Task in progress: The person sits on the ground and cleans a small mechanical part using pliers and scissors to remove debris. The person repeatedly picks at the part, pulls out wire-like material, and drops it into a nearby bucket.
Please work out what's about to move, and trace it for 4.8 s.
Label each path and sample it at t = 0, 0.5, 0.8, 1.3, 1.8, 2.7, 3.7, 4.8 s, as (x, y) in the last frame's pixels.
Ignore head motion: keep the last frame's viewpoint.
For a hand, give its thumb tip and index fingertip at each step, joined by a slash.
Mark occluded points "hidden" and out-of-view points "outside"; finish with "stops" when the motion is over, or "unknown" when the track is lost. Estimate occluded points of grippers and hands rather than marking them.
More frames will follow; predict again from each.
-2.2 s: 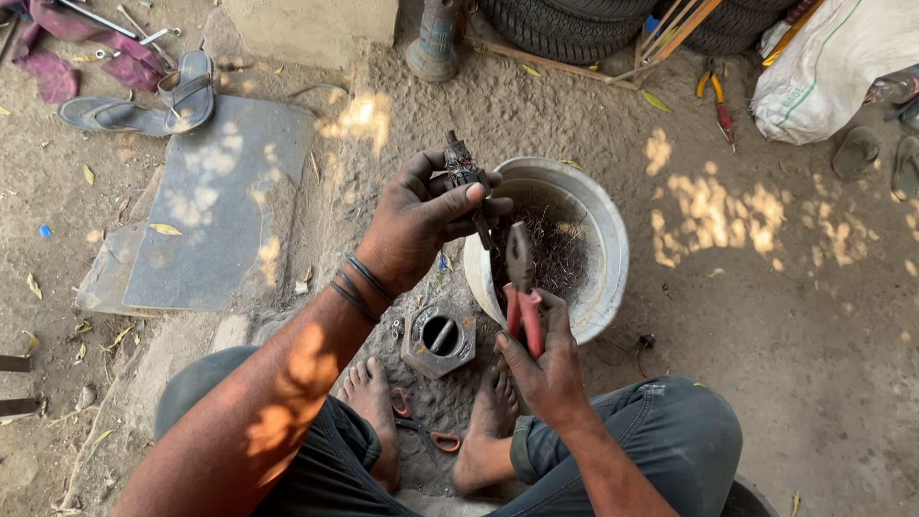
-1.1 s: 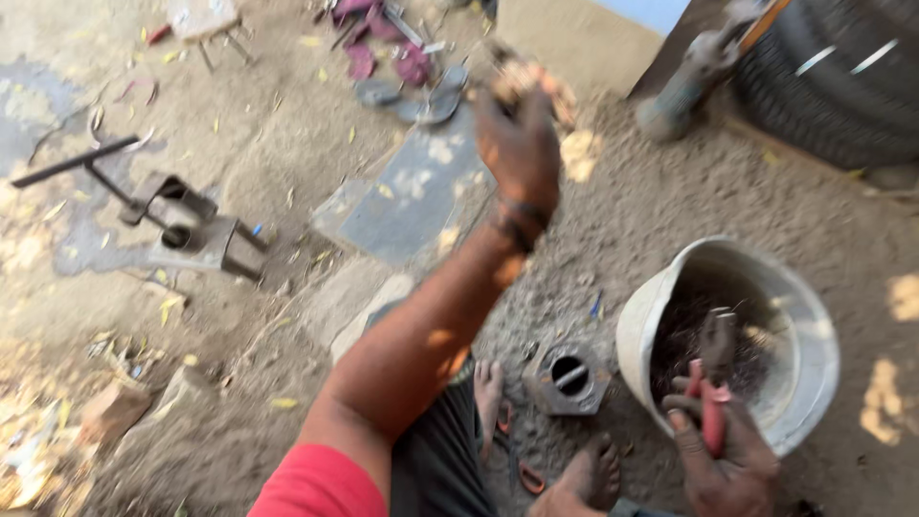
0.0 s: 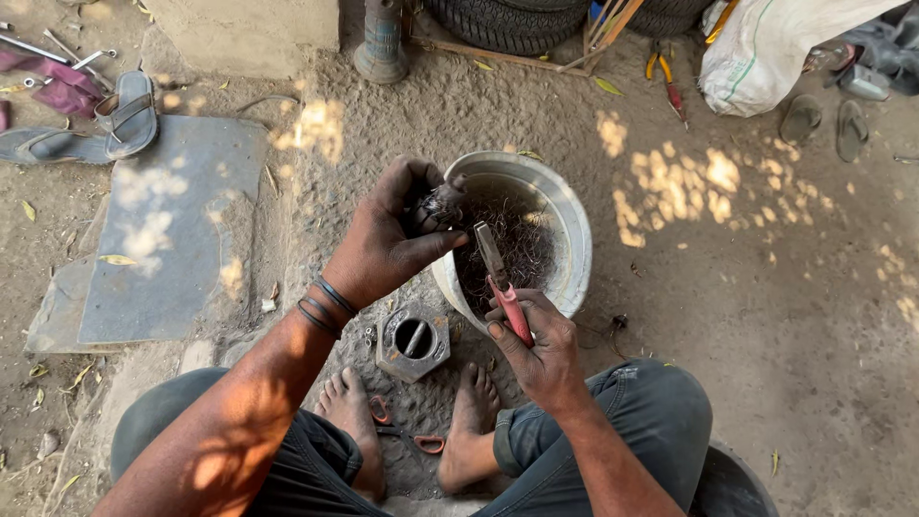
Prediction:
small dark motor armature: (435, 208) (445, 205) (442, 213) (445, 223) (449, 232) (406, 206) (455, 212) (382, 202)
red-handled pliers: (503, 287) (499, 287) (500, 289) (500, 283) (495, 291) (485, 296) (589, 245) (474, 294)
left hand: (458, 243)/(444, 173) (449, 243)/(453, 179) (456, 252)/(458, 175) (450, 248)/(463, 186) (450, 257)/(464, 191) (395, 186)/(397, 165) (462, 182)/(488, 183) (365, 148)/(412, 166)
right hand: (489, 327)/(494, 312) (488, 327)/(495, 313) (486, 326)/(494, 312) (494, 316)/(505, 293) (491, 333)/(506, 317) (477, 344)/(476, 312) (576, 279)/(570, 290) (466, 327)/(471, 299)

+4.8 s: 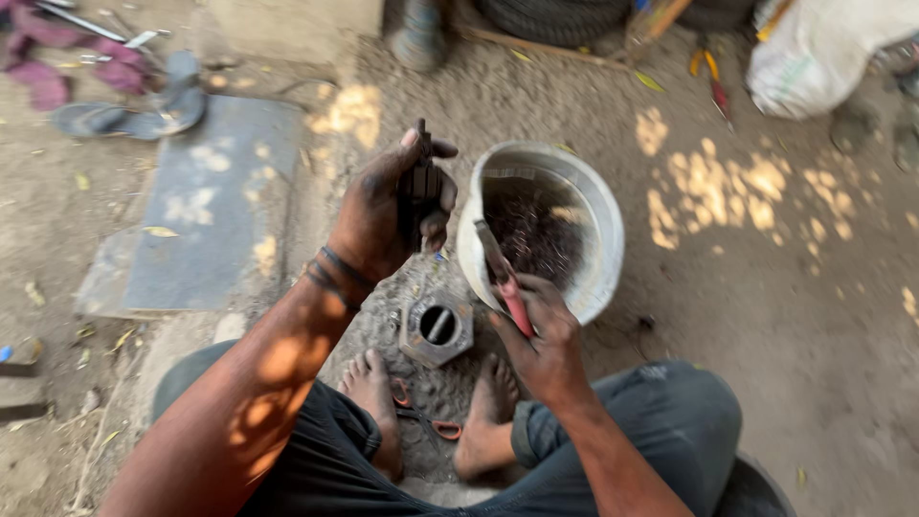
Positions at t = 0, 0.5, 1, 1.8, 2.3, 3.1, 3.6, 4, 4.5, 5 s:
small dark motor armature: (421, 187) (463, 233) (460, 188) (474, 167) (459, 168) (383, 92) (407, 106) (313, 54) (296, 54) (313, 106)
red-handled pliers: (504, 283) (516, 274) (523, 271) (562, 280) (609, 257) (592, 284) (661, 245) (648, 262) (656, 274) (678, 251)
left hand: (408, 132)/(451, 152) (470, 180)/(500, 209) (453, 135)/(488, 162) (497, 178)/(484, 143) (472, 143)/(472, 144) (419, 103)/(398, 76) (388, 77)/(409, 59) (342, 56)/(303, 34) (323, 56)/(305, 26) (280, 43)/(364, 62)
right hand: (494, 316)/(501, 288) (501, 306)/(518, 273) (504, 312)/(507, 300) (543, 299)/(549, 306) (584, 282)/(583, 285) (563, 311)/(576, 296) (638, 260)/(638, 278) (610, 280)/(627, 279) (629, 290)/(638, 278) (653, 272)/(655, 281)

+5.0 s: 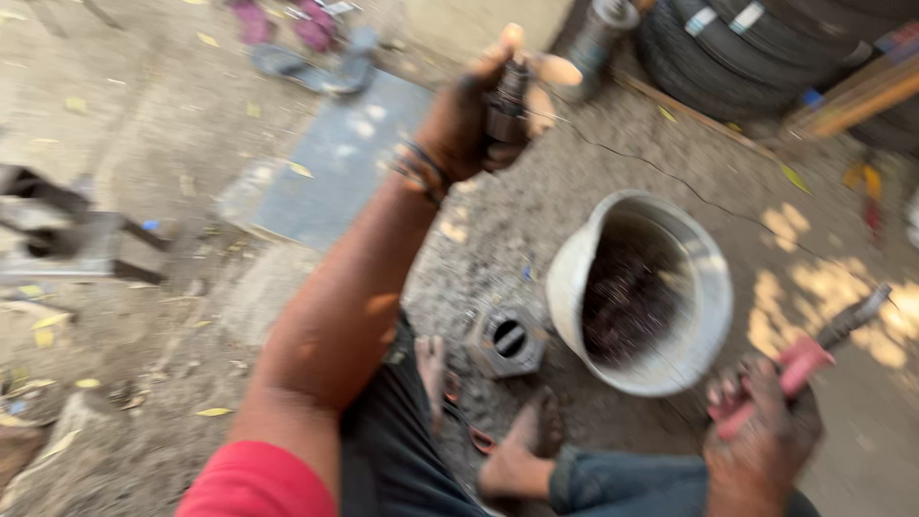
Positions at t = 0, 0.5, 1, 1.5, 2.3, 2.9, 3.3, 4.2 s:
small dark motor armature: (507, 103) (486, 79) (602, 170) (651, 265) (614, 203) (587, 246) (583, 274) (580, 315)
red-handled pliers: (807, 355) (663, 354) (583, 384) (516, 410) stops
left hand: (508, 44)/(566, 79) (491, 48)/(497, 56) (618, 191)/(606, 167) (674, 288)/(656, 276) (648, 204)/(619, 194) (620, 240)/(613, 243) (596, 295)/(615, 283) (578, 347)/(600, 341)
right hand: (765, 366)/(763, 376) (660, 337)/(663, 335) (581, 299)/(586, 296) (651, 326)/(643, 323) (616, 301)/(609, 297) (777, 353)/(766, 349) (680, 350)/(684, 340) (679, 325)/(674, 319)

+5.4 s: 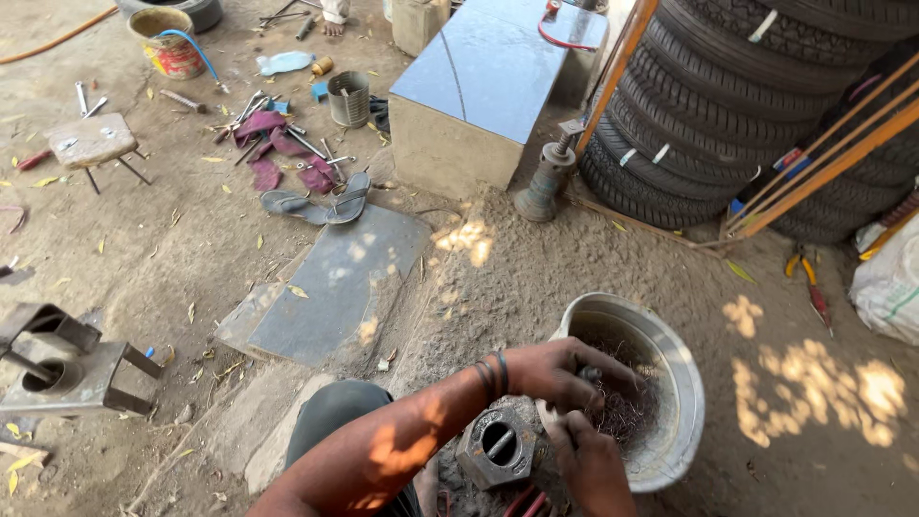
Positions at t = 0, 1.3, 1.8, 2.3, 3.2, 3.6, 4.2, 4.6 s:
small dark motor armature: (586, 376) (531, 339) (542, 341) (552, 344) (542, 278) (536, 287) (559, 308) (560, 317)
red-handled pliers: (526, 504) (526, 504) (526, 504) outside (502, 472) (558, 425) (562, 415) (585, 414)
left hand: (588, 411)/(623, 394) (547, 319)/(553, 324) unknown
right hand: (556, 430)/(564, 426) (647, 415)/(662, 403) (594, 430)/(603, 413) outside (497, 491)/(506, 486) (547, 440)/(536, 433) (547, 430)/(540, 423) (566, 433)/(562, 430)

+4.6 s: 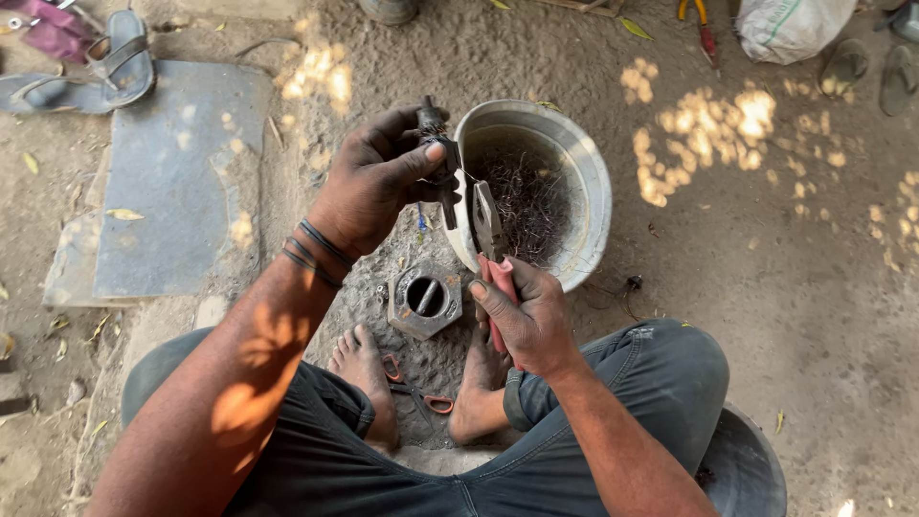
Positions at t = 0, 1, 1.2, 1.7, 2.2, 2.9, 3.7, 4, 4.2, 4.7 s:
small dark motor armature: (438, 158) (442, 168) (430, 161) (394, 135) (360, 143) (372, 141) (441, 149) (381, 120) (403, 134) (445, 198)
red-handled pliers: (492, 263) (499, 268) (507, 271) (476, 295) (509, 276) (527, 277) (633, 229) (534, 255) (455, 310) (513, 304)
thin copper wire strand: hidden hidden (480, 193) (418, 188) (426, 172) (489, 161) (563, 147) hidden hidden hidden
left hand: (435, 149)/(445, 110) (452, 199)/(436, 160) (453, 184)/(428, 158) (372, 102)/(398, 117) (344, 88)/(374, 116) (357, 98)/(389, 107) (458, 171)/(445, 133) (418, 137)/(385, 100) (423, 157)/(414, 109) (453, 224)/(456, 179)
right hand: (479, 286)/(474, 281) (483, 298)/(499, 304) (487, 304)/(500, 306) (468, 323)/(491, 316) (492, 297)/(511, 293) (509, 287)/(536, 286) (606, 239)/(612, 242) (525, 272)/(529, 262) (457, 319)/(478, 313) (490, 229)/(496, 212)

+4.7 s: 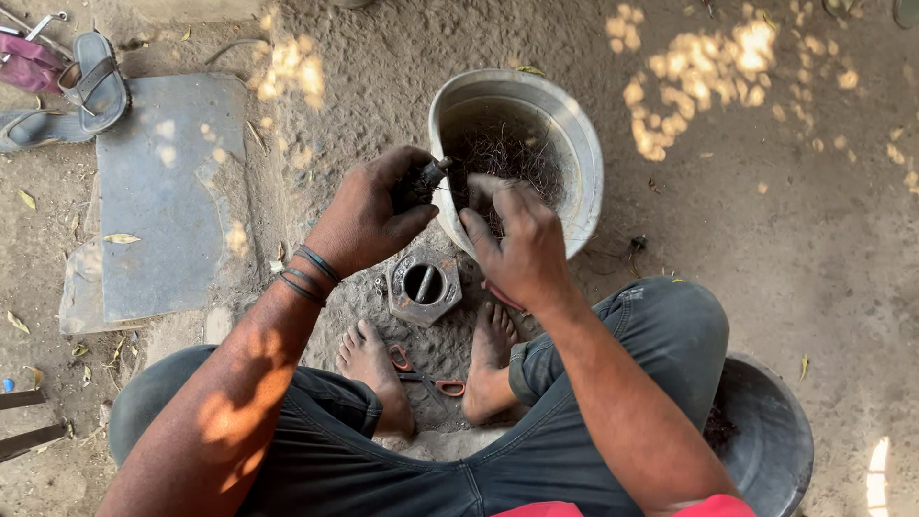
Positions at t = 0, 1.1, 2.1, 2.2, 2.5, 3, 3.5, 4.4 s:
small dark motor armature: (418, 184) (379, 160) (411, 173) (402, 164) (357, 155) (390, 170) (359, 162) (279, 98)
short dark blade: (458, 187) (470, 266) hidden hidden hidden hidden hidden hidden
left hand: (429, 210)/(427, 163) (374, 125)/(390, 123) (424, 182)/(423, 166) (417, 168)/(412, 154) (334, 131)/(364, 111) (349, 102)/(413, 134) (327, 88)/(374, 128) (316, 77)/(293, 100)
right hand: (466, 210)/(470, 192) (422, 295)/(422, 278) (485, 229)/(483, 239) (457, 255)/(460, 262) (501, 213)/(509, 211) (550, 174)/(577, 202) (499, 202)/(527, 238) (462, 251)/(494, 274)

